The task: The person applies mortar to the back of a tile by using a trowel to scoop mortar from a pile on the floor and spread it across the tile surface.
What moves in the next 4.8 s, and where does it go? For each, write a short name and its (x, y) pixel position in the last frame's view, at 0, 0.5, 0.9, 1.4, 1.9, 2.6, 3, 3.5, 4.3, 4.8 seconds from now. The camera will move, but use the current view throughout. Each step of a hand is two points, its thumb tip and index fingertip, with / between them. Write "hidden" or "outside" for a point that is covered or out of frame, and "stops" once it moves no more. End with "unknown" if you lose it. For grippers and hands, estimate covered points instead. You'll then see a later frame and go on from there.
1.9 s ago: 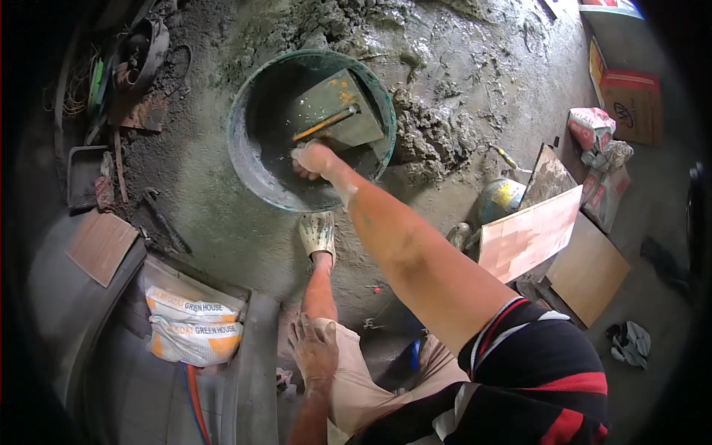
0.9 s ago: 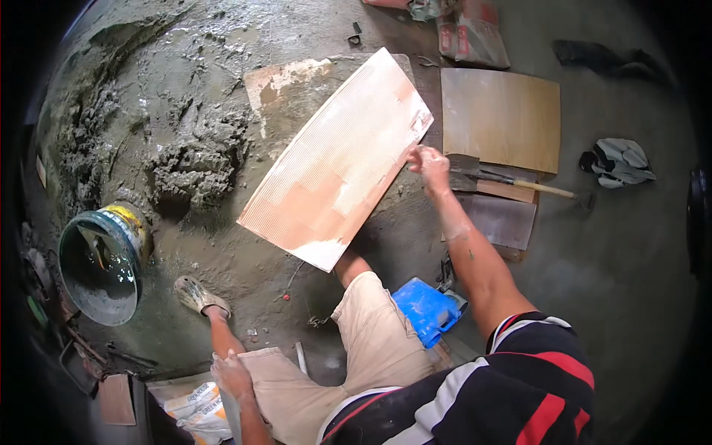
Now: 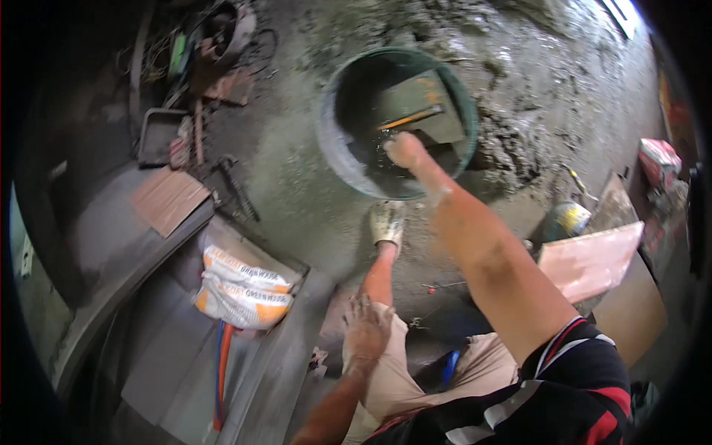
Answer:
left hand: (388, 312)/(361, 296) (388, 310)/(366, 295) (409, 309)/(388, 295) (417, 309)/(396, 298) (397, 311)/(370, 297) (387, 313)/(362, 298) (407, 312)/(383, 300) (415, 312)/(392, 299) (420, 312)/(398, 300) (415, 309)/(389, 294)
right hand: (382, 146)/(386, 151) (577, 204)/(575, 226) (633, 260)/(630, 258) (587, 281)/(584, 278) (421, 180)/(414, 176) (447, 187)/(465, 203) (568, 253)/(562, 259) (545, 291)/(537, 292) (574, 268)/(589, 260) (471, 202)/(466, 192)

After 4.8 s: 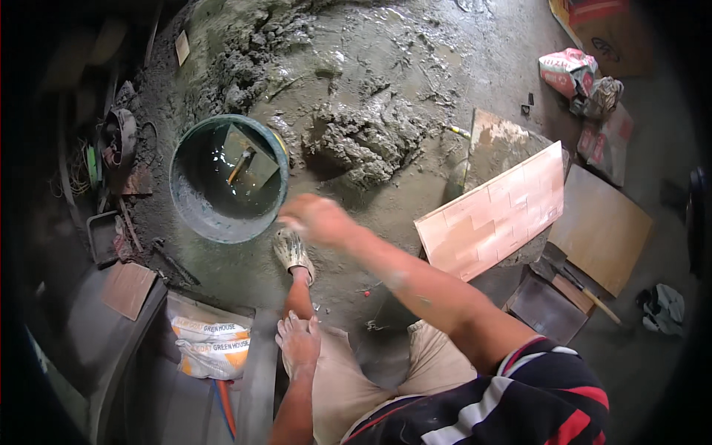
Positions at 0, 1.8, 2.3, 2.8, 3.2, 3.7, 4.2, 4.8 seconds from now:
left hand: (315, 320)/(291, 313) (338, 319)/(314, 314) (326, 322)/(301, 318) (299, 329)/(277, 321) (296, 332)/(275, 325) (316, 325)/(293, 319) (321, 322)/(296, 317) (318, 316)/(293, 312)
right hand: (292, 219)/(291, 211) (529, 210)/(543, 206) (405, 295)/(406, 280) (235, 212)/(240, 206) (238, 216)/(256, 220) (503, 217)/(498, 224) (468, 254)/(465, 261) (478, 247)/(474, 243)

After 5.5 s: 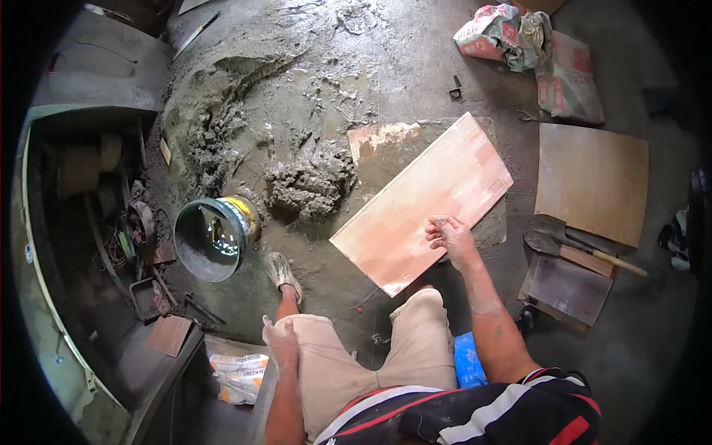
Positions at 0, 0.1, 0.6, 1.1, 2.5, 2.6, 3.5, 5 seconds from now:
steel trowel with yellow handle: (374, 148) (374, 148) (374, 148) (372, 146) (336, 104) (349, 114) (335, 184) (309, 153)
left hand: (287, 322)/(264, 317) (294, 313)/(270, 306) (312, 270)/(306, 263) (309, 271)/(307, 262) (316, 266)/(311, 257) (317, 265)/(312, 256) (313, 261)/(309, 252) (311, 258)/(306, 252)
right hand: (436, 219)/(429, 221) (405, 213)/(398, 217) (334, 160)/(340, 158) (379, 152)/(384, 146) (329, 131)/(339, 132) (342, 138)/(353, 139) (342, 190)/(348, 193) (321, 163)/(335, 161)

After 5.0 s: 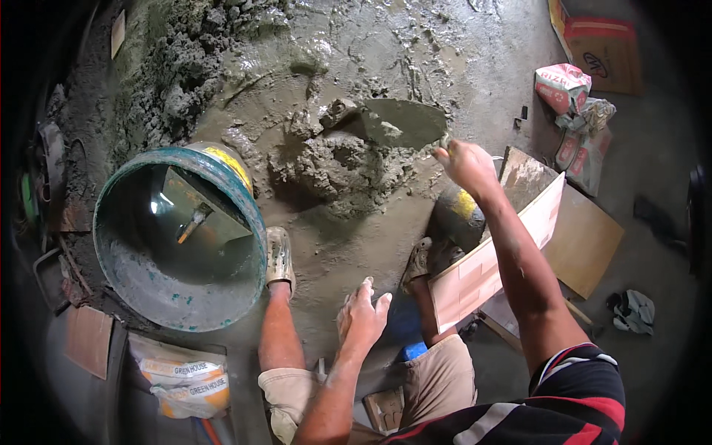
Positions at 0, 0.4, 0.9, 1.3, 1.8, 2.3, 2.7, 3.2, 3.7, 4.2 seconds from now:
steel trowel with yellow handle: (414, 127) (349, 183) (425, 83) (356, 142) (398, 156) (376, 165) (349, 163) (418, 94) (335, 152) (386, 161)
left hand: (387, 297)/(368, 279) (390, 295)/(370, 278) (388, 296)/(369, 280) (381, 295)/(365, 281) (179, 260)/(177, 262) (361, 250)/(345, 229) (382, 302)/(367, 280) (379, 293)/(368, 272) (384, 294)/(374, 276) (354, 297)/(345, 285)
right hand: (434, 154)/(450, 159) (369, 196)/(385, 194) (429, 111)/(438, 120) (383, 163)/(385, 164) (413, 201)/(422, 201) (397, 197)/(408, 198) (373, 181)/(383, 181) (417, 116)/(422, 128) (347, 162)/(350, 179) (417, 199)/(411, 223)

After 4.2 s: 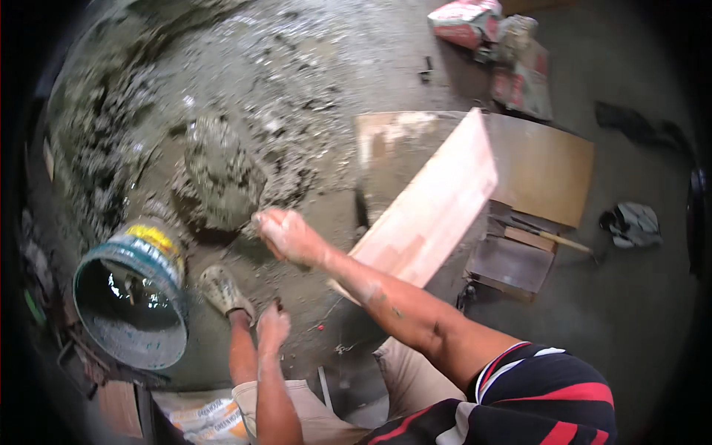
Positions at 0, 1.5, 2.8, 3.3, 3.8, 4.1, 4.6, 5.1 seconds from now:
steel trowel with yellow handle: (231, 189) (470, 221) (485, 198) (465, 246) (491, 217) (487, 231) (474, 234) (490, 183)
left hand: (289, 306)/(282, 296) (318, 425)/(305, 417) (347, 389)/(329, 380) (347, 388)/(329, 378) (352, 380)/(335, 371) (345, 389)/(329, 380) stops
right hand: (270, 211)/(280, 232) (484, 242)/(482, 245) (494, 217)/(487, 224) (474, 262)/(468, 273) (490, 232)/(484, 242) (492, 245)/(486, 262) (478, 250)/(472, 266) (495, 196)/(491, 199)

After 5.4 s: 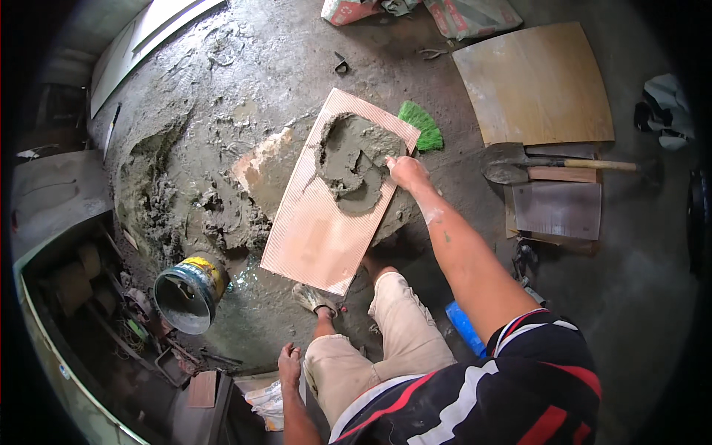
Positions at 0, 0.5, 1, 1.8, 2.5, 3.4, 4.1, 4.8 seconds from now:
steel trowel with yellow handle: (378, 148) (392, 171) (410, 166) (400, 175) (340, 232) (258, 257) (232, 252) (284, 206)
left hand: (297, 350)/(290, 343) (294, 351)/(289, 344) (296, 346)/(291, 337) (294, 345)/(289, 340) (267, 357)/(264, 355) (194, 286)/(200, 289) (202, 304)/(206, 304) (315, 227)/(311, 215)
right hand: (387, 158)/(398, 167) (403, 183)/(403, 199) (416, 181)/(417, 194) (414, 188)/(412, 208) (363, 251)/(371, 266) (263, 267)/(274, 283) (246, 267)/(253, 281) (298, 234)/(302, 252)

